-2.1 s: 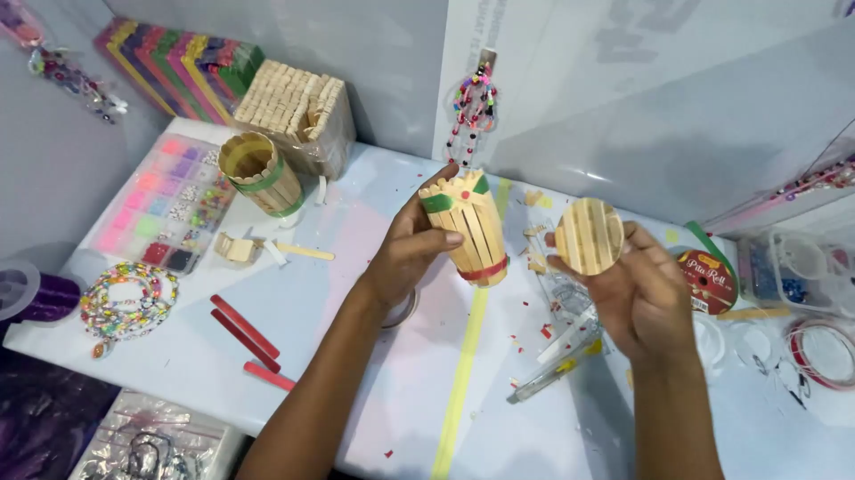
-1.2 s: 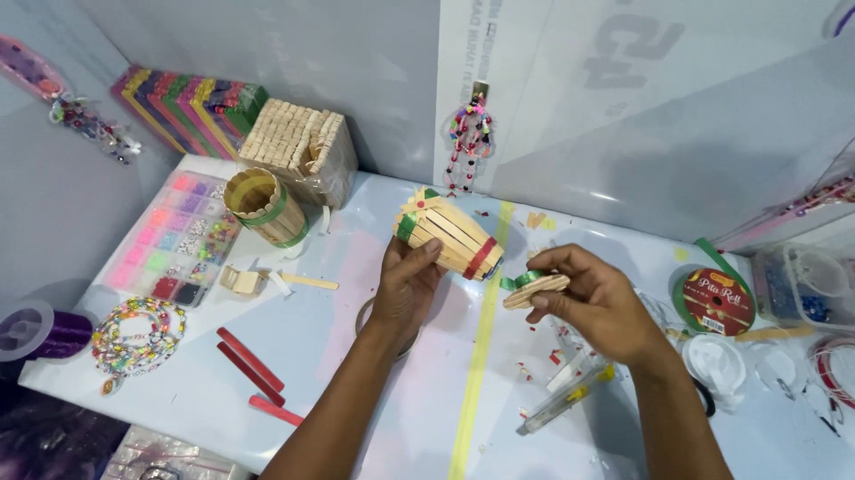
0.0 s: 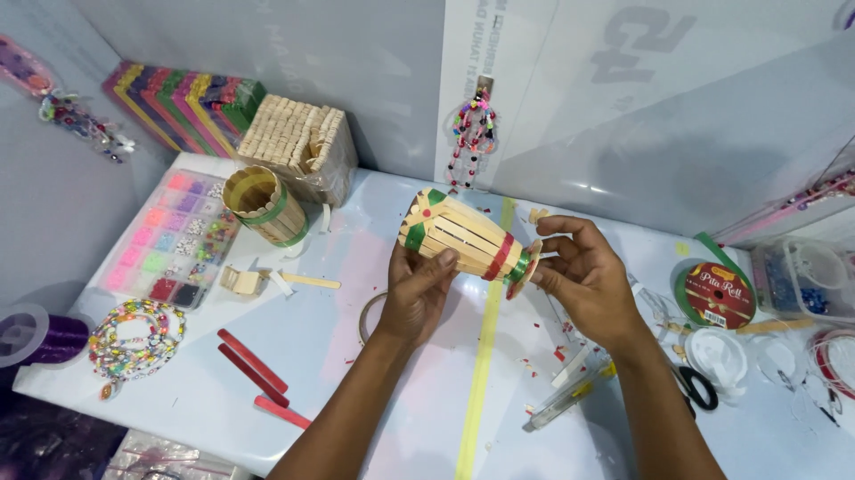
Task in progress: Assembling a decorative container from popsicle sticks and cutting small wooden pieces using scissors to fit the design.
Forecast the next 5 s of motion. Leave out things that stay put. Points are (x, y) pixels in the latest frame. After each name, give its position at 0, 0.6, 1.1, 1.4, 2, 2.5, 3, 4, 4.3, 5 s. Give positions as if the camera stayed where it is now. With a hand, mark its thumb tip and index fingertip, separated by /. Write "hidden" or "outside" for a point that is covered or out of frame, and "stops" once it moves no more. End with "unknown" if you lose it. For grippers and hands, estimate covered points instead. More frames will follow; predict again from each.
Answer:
popsicle-stick vase with green and red bands: (458, 237) (465, 242) (469, 246) (468, 247) (471, 251) (480, 257) (488, 264) (478, 266) stops
round wooden base with green stem: (524, 269) (523, 285) (525, 288) (523, 289) (517, 299) (520, 316) (515, 329) (508, 331) (505, 337) (510, 340)
left hand: (457, 252)/(437, 214) (466, 265)/(435, 193) (468, 274)/(441, 196) (469, 276)/(446, 197) (476, 278)/(450, 197) (475, 268)/(458, 206) (492, 284)/(469, 210) (507, 285)/(507, 251) (510, 287)/(504, 264) (514, 296)/(517, 273)
right hand: (529, 279)/(540, 228) (530, 295)/(532, 265) (518, 320)/(530, 266) (526, 313)/(514, 281) (518, 329)/(530, 273) (542, 315)/(551, 290) (538, 318)/(529, 316) (526, 320)/(532, 310) (512, 326)/(520, 316) (516, 322)/(526, 319)

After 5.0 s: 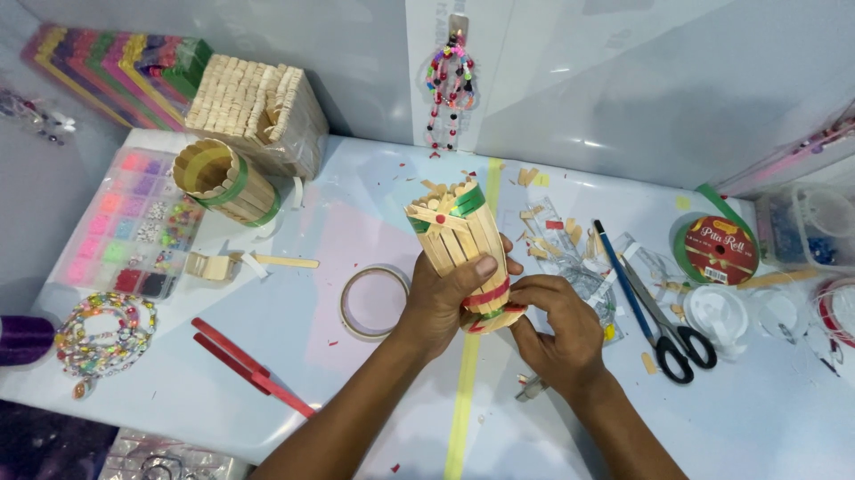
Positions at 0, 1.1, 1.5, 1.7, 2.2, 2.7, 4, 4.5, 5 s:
popsicle-stick vase with green and red bands: (460, 244) (451, 253) (443, 249) (433, 242) (434, 243) (435, 243) (446, 262) (466, 285) (476, 293)
round wooden base with green stem: (496, 319) (457, 322) (453, 320) hidden hidden hidden (454, 332) (451, 356) (450, 363)
clear and yellow utility knife: (534, 388) (604, 318) (548, 245) (531, 243) (523, 255) (528, 252) (581, 229) (574, 244) (567, 258)
left hand: (498, 272)/(501, 245) (464, 243)/(468, 214) (466, 249)/(458, 214) (471, 256)/(435, 206) (478, 264)/(418, 199) (480, 260)/(416, 200) (468, 254)/(459, 223) (478, 271)/(492, 241) (492, 284)/(509, 254)
right hand: (503, 298)/(513, 295) (611, 344)/(588, 316) (554, 262)/(538, 225) (551, 261)/(529, 218) (544, 258)/(518, 229) (556, 246)/(518, 228) (588, 245)/(568, 192) (559, 252)/(540, 233) (547, 265)/(539, 246)

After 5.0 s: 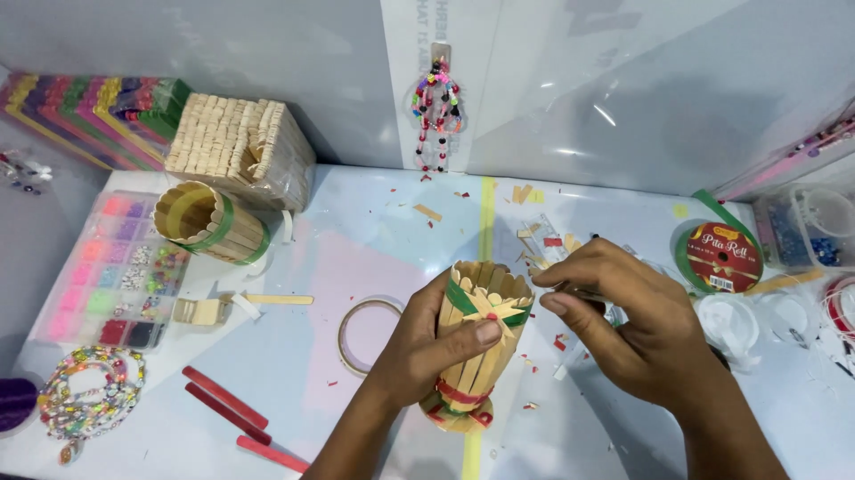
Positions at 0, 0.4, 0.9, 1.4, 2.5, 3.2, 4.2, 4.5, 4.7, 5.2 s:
popsicle-stick vase with green and red bands: (478, 333) (486, 342) (486, 343) (482, 335) (486, 345) (485, 345) (467, 320) (450, 304) (455, 307) (458, 310)
round wooden base with green stem: (457, 412) (456, 420) (454, 420) (457, 414) (452, 422) (451, 421) (461, 396) (468, 379) (471, 383) (472, 385)
clear and yellow utility knife: (572, 289) (587, 313) (597, 308) (584, 294) hidden hidden (602, 305) (546, 306) (543, 299) (537, 284)
left hand: (496, 325)/(511, 287) (512, 341)/(522, 298) (511, 341)/(525, 300) (503, 328)/(515, 288) (510, 338)/(523, 304) (510, 337)/(522, 304) (479, 290)/(487, 268) (452, 277)/(457, 251) (456, 280)/(468, 254) (461, 281)/(473, 263)
right hand: (552, 301)/(542, 280) (539, 320)/(534, 313) (554, 310)/(540, 308) (567, 302)/(538, 272) (551, 329)/(544, 321) (563, 328)/(551, 319) (561, 301)/(554, 285) (505, 300)/(504, 282) (501, 301)/(500, 283) (498, 305)/(496, 287)

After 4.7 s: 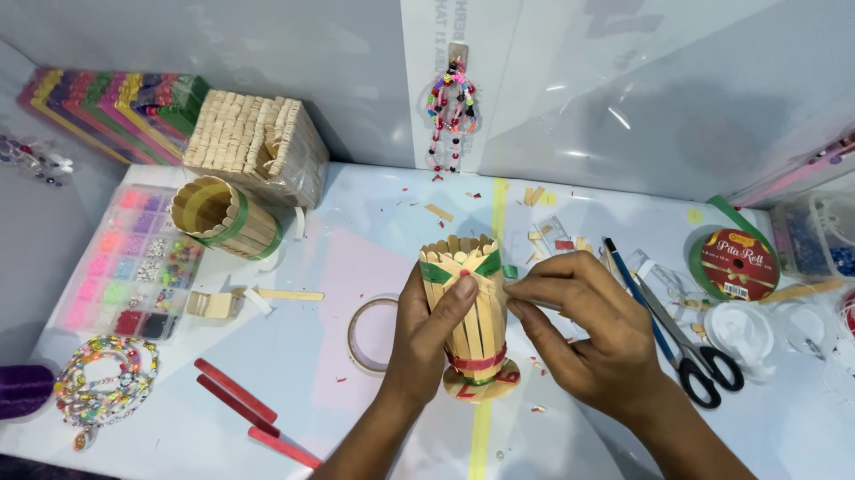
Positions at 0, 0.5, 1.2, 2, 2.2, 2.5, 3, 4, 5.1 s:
popsicle-stick vase with green and red bands: (466, 307) (470, 310) (454, 280) (503, 323) (508, 331) (519, 338) (522, 340) (542, 340) (539, 341)
round wooden base with green stem: (481, 383) (482, 386) (482, 344) (505, 402) (506, 406) (510, 410) (513, 411) (552, 415) (557, 420)
clear and yellow utility knife: (556, 301) (550, 286) (543, 268) (588, 337) (603, 350) (596, 383) (600, 383) (590, 356) (589, 358)
left hand: (469, 279)/(480, 255) (474, 281)/(486, 263) (480, 276)/(434, 228) (532, 315)/(523, 273) (529, 315)/(533, 282) (546, 333)/(539, 291) (551, 333)/(547, 297) (525, 327)/(508, 259) (531, 340)/(525, 329)
right hand: (514, 302)/(513, 284) (511, 306)/(509, 288) (551, 274)/(546, 262) (531, 342)/(547, 303) (552, 337)/(555, 323) (556, 336)/(557, 345) (555, 341)/(557, 348) (530, 368)/(544, 319) (527, 378)/(544, 325)

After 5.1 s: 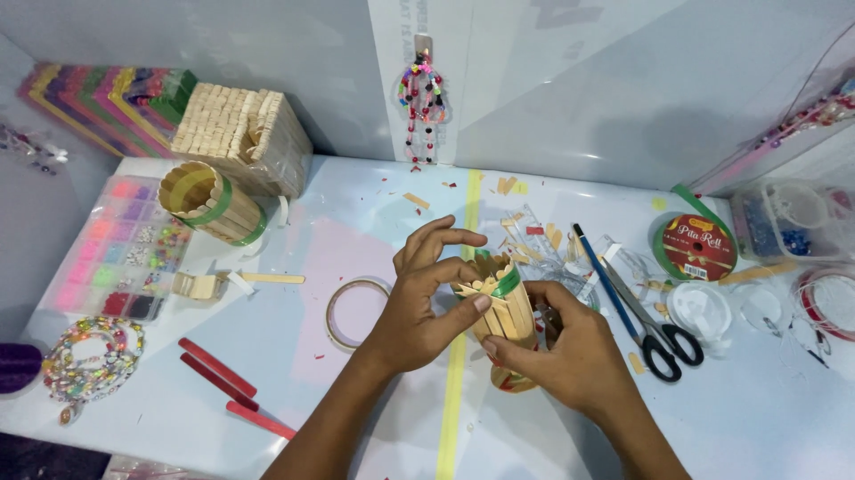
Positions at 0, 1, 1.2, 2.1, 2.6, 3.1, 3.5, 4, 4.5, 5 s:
popsicle-stick vase with green and red bands: (500, 307) (500, 307) (499, 306) (500, 305) (501, 305) (498, 305) (498, 306) (497, 299) (503, 283) (508, 276)
round wooden base with green stem: (514, 379) (515, 378) (515, 377) (516, 377) (516, 376) (513, 377) (513, 377) (510, 369) (506, 354) (508, 346)
left hand: (488, 302)/(484, 293) (486, 297)/(479, 298) (487, 294)/(482, 295) (490, 294)/(485, 294) (487, 292)/(485, 291) (485, 294)/(478, 296) (486, 292)/(481, 294) (490, 293)/(486, 279) (504, 315)/(467, 222) (513, 322)/(486, 227)
right hand: (489, 343)/(508, 297) (488, 345)/(509, 295) (488, 343)/(509, 293) (490, 341)/(509, 295) (490, 340)/(509, 294) (486, 341)/(503, 299) (488, 337)/(503, 298) (489, 339)/(499, 291) (496, 331)/(510, 281) (493, 330)/(515, 272)

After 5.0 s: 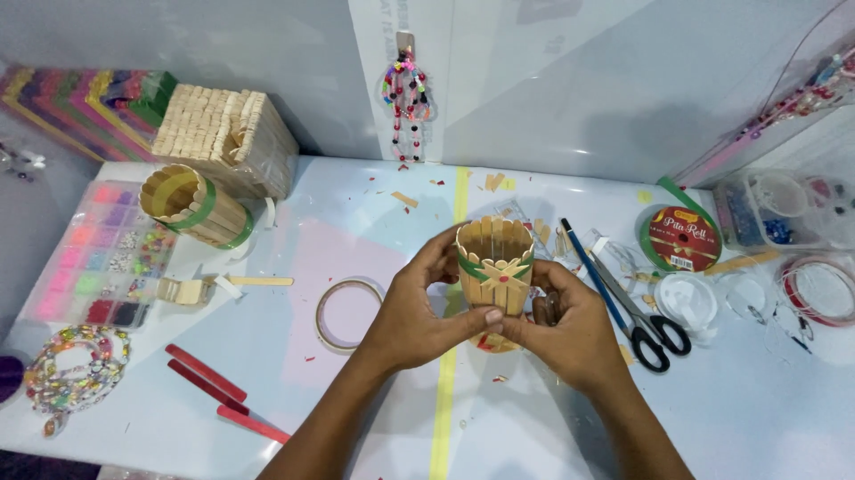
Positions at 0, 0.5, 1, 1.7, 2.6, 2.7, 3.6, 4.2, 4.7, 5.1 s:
popsicle-stick vase with green and red bands: (496, 272) (489, 274) (494, 268) (493, 270) (485, 276) (483, 276) (489, 266) (324, 196) stops
round wooden base with green stem: (497, 341) (491, 346) (495, 334) (497, 335) (524, 319) (523, 319) hidden hidden (347, 225) (347, 225)
clear and yellow utility knife: (545, 311) (546, 313) (547, 309) (546, 307) hidden hidden (542, 315) (533, 292) (565, 337) (565, 337)
left hand: (501, 318)/(473, 223) (489, 310)/(491, 256) (501, 306)/(488, 263) (482, 292)/(450, 218) (497, 301)/(472, 278) (494, 301)/(470, 286) (505, 316)/(485, 254) (361, 220)/(315, 188) (356, 229)/(232, 205) (423, 260)/(412, 230)
right hand: (483, 326)/(504, 268) (487, 330)/(502, 271) (492, 314)/(512, 266) (487, 318)/(513, 264) (487, 313)/(518, 263) (485, 311)/(518, 264) (504, 328)/(511, 269) (534, 311)/(522, 276) (563, 262)/(552, 249) (555, 238)/(545, 224)

